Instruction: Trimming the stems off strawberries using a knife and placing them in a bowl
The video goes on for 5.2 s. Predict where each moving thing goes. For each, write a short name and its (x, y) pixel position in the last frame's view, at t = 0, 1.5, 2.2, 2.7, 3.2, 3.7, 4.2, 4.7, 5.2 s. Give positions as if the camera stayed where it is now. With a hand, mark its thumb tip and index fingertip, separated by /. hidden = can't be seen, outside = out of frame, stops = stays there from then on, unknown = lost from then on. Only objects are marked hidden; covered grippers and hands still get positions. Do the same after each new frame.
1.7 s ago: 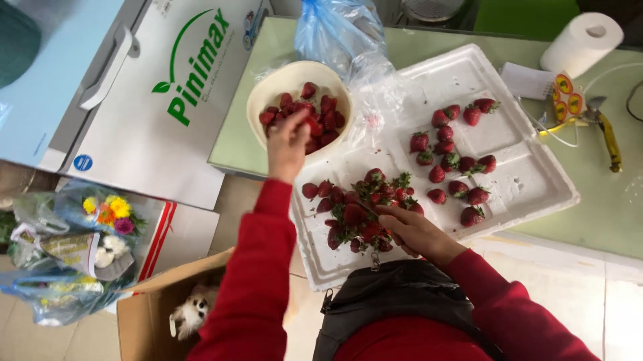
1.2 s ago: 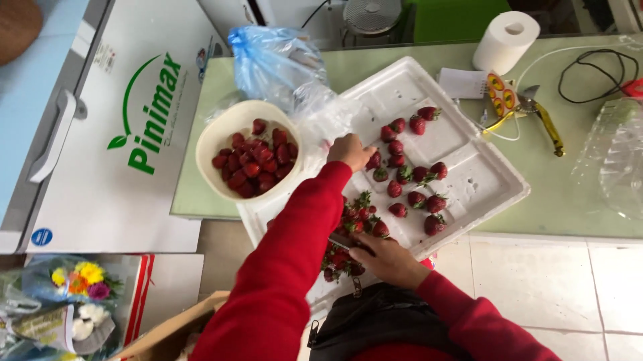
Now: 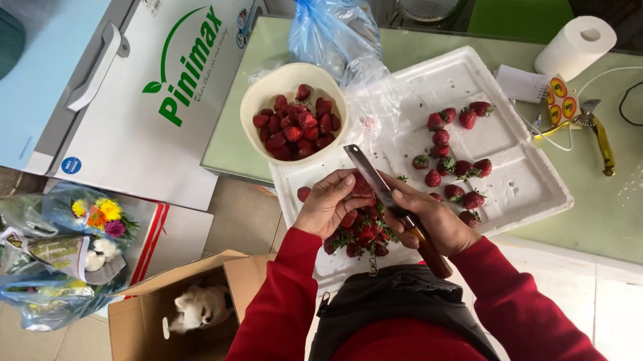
knife with wooden handle: (398, 211) (397, 216) (413, 212) (393, 217) (390, 210) (406, 217) (404, 221) (401, 222) (425, 237)
large red strawberry: (362, 186) (356, 191) (364, 196) (364, 193) (359, 195) (356, 198) (352, 204) (314, 143) (301, 135)
left hand: (352, 178)/(360, 173) (343, 188)/(355, 182) (371, 208)/(362, 179) (371, 205)/(360, 178) (374, 205)/(363, 183) (362, 206)/(356, 186) (345, 207)/(355, 204) (309, 152)/(309, 137) (366, 129)/(373, 113)
right hand: (396, 193)/(374, 175) (393, 208)/(372, 182) (411, 198)/(391, 203) (390, 225)/(382, 188) (386, 208)/(378, 184) (400, 196)/(388, 212) (397, 200)/(384, 202) (394, 209)/(386, 203) (405, 207)/(392, 209)

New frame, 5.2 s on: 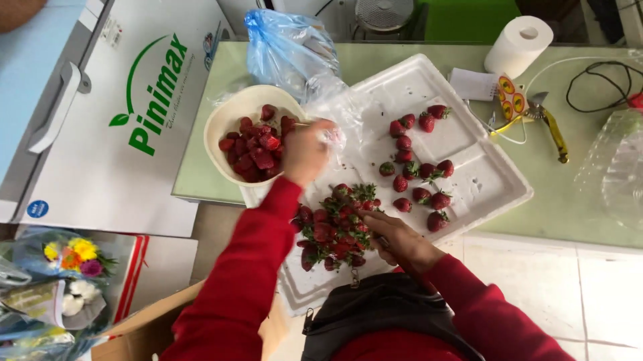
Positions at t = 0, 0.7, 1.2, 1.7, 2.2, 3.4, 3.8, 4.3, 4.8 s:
knife with wooden handle: (392, 246) (377, 231) (366, 221) (382, 229) (378, 233) (394, 228) (384, 234) (450, 210) (463, 213)
small leafy strawberry: (387, 168) (383, 146) (313, 212) (322, 208) (327, 216) hidden hidden hidden hidden
small red strawberry: (400, 183) (400, 183) (400, 183) (400, 183) (400, 183) (354, 201) (344, 209) (329, 174) (329, 174)
left hand: (327, 146)/(332, 129) (389, 156)/(385, 140) (298, 205)/(312, 197) (308, 205)/(322, 210) (324, 203)/(325, 205) (362, 208)/(355, 192) (355, 221)/(343, 198) (378, 215)/(371, 197) (407, 210)/(404, 196)
right hand: (368, 219)/(359, 221) (418, 209)/(400, 184) (356, 199)/(364, 238) (374, 216)/(363, 221) (365, 217)/(354, 205) (392, 212)/(372, 192) (384, 220)/(360, 201) (453, 191)/(433, 193) (466, 196)/(441, 190)

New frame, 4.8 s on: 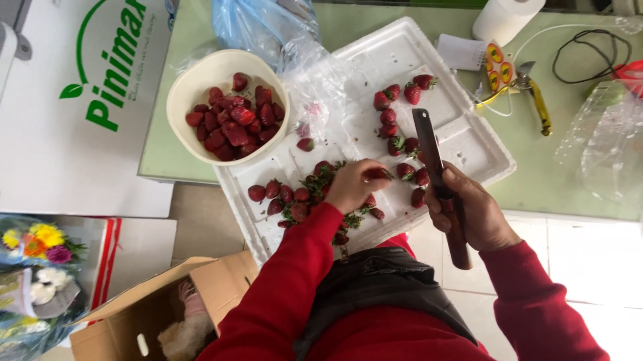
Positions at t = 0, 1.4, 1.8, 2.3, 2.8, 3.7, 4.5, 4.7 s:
knife with wooden handle: (442, 189) (421, 199) (380, 219) (373, 218) (382, 195) (360, 212) stops
red strawberry: (377, 174) (347, 189) (330, 193) (333, 198) (330, 204) (317, 207) stops
left hand: (387, 185)/(384, 170) (347, 202)/(344, 168) (342, 204)/(334, 174) (349, 207)/(335, 180) (336, 208)/(330, 181) (336, 208)/(322, 186) (328, 196)/(317, 183) (329, 196)/(319, 179)
right hand: (446, 171)/(421, 165) (421, 183)/(398, 177) (380, 203)/(358, 188) (371, 201)/(345, 187) (378, 188)/(365, 170) (347, 214)/(340, 186) (346, 221)/(340, 186) (345, 208)/(342, 177)

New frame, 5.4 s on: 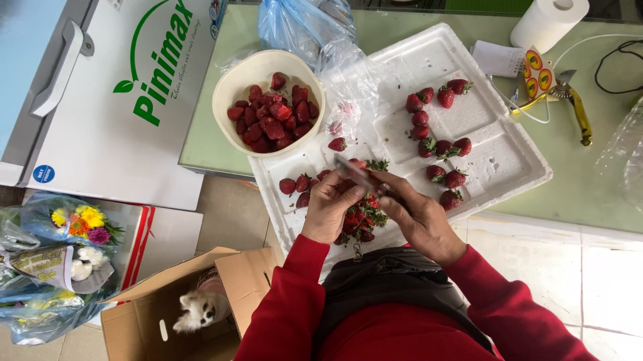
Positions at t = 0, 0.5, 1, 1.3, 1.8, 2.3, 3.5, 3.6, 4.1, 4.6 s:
knife with wooden handle: (390, 198) (411, 204) (408, 212) (407, 214) (417, 217) (452, 208) (442, 206) (450, 202) (440, 203) (438, 209)
red strawberry: (348, 188) (335, 170) (332, 167) (331, 163) hidden hidden hidden hidden hidden hidden
round red strawberry: (420, 118) (420, 118) (420, 118) (420, 118) (420, 118) (420, 118) (417, 118) (417, 117) (397, 141) hidden
left hand: (367, 188)/(362, 166) (324, 173)/(335, 165) (321, 167)/(333, 166) (320, 163)/(327, 160) (345, 121)/(345, 121) (427, 136)/(421, 126) (426, 120)/(407, 121) (427, 119)/(410, 118) (394, 148)/(389, 134) (414, 113)/(407, 98)
right hand: (381, 196)/(374, 171) (404, 183)/(393, 178) (396, 191)/(386, 185) (395, 194)/(386, 189) (406, 194)/(394, 203) (458, 190)/(447, 218) (445, 181)/(441, 207) (453, 179)/(450, 213) (442, 177)/(433, 201) (441, 183)/(438, 221)

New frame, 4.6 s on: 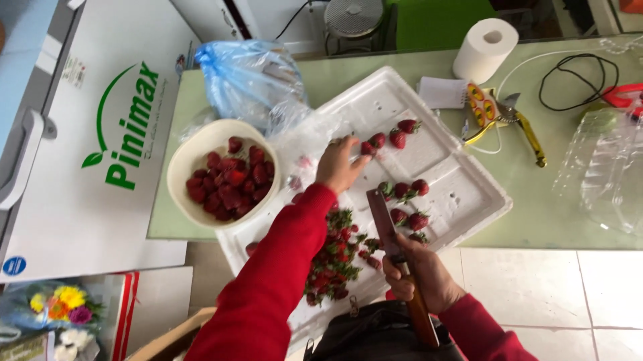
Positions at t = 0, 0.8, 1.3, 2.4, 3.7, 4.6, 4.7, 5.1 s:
knife with wooden handle: (398, 262) (399, 249) (340, 255) (363, 259) (398, 267) (340, 274) (338, 271) (358, 246)
red strawberry: (378, 140) (333, 182) (297, 225) (306, 232) hidden hidden hidden hidden
bright red strawberry: (398, 138) (398, 138) (398, 138) (398, 138) (344, 151) (305, 246) (306, 246) (303, 256)
left hand: (368, 159)/(359, 144) (342, 194)/(337, 169) (290, 224)/(293, 210) (300, 236)/(299, 220) (342, 162)/(348, 138) (302, 252)/(305, 232) (303, 252)/(305, 233) (299, 262)/(304, 237)
right hand: (397, 234)/(399, 275) (398, 222)/(379, 244) (331, 268)/(326, 229) (350, 241)/(347, 228) (376, 244)/(366, 238) (329, 264)/(312, 238) (330, 263)/(312, 240) (348, 240)/(339, 226)

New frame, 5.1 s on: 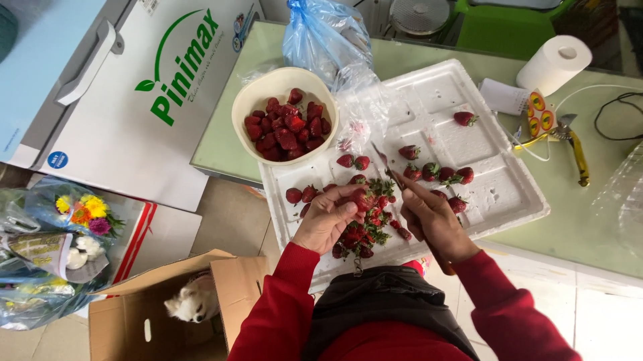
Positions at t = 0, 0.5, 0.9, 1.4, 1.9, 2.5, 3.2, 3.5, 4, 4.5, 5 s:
knife with wooden handle: (411, 205) (402, 217) (397, 222) (404, 219) (409, 238) (392, 236) (427, 216) (408, 206) (389, 209) (403, 190) (392, 224)
bright red strawberry: (360, 200) (349, 192) (354, 195) (357, 201) (296, 129) hidden hidden hidden hidden hidden hidden
large red strawberry: (465, 118) (465, 118) (465, 118) (465, 118) (465, 118) (465, 118) (379, 128) (364, 180) (362, 191) (356, 193) hidden
left hand: (356, 203)/(362, 185) (336, 193)/(350, 179) (345, 193)/(356, 186) (342, 192)/(358, 193) (311, 137)/(304, 128) (438, 128)/(451, 113) (371, 123)/(380, 126) (360, 177)/(365, 167) (357, 187)/(362, 178) (359, 198)/(355, 177) (314, 137)/(302, 112)
right hand: (406, 195)/(393, 185) (400, 204)/(380, 189) (392, 211)/(372, 186) (398, 200)/(382, 185) (391, 218)/(385, 226) (386, 227)/(373, 223) (418, 194)/(416, 218) (407, 187)/(385, 169) (387, 195)/(369, 177) (396, 177)/(386, 166) (375, 218)/(374, 205)

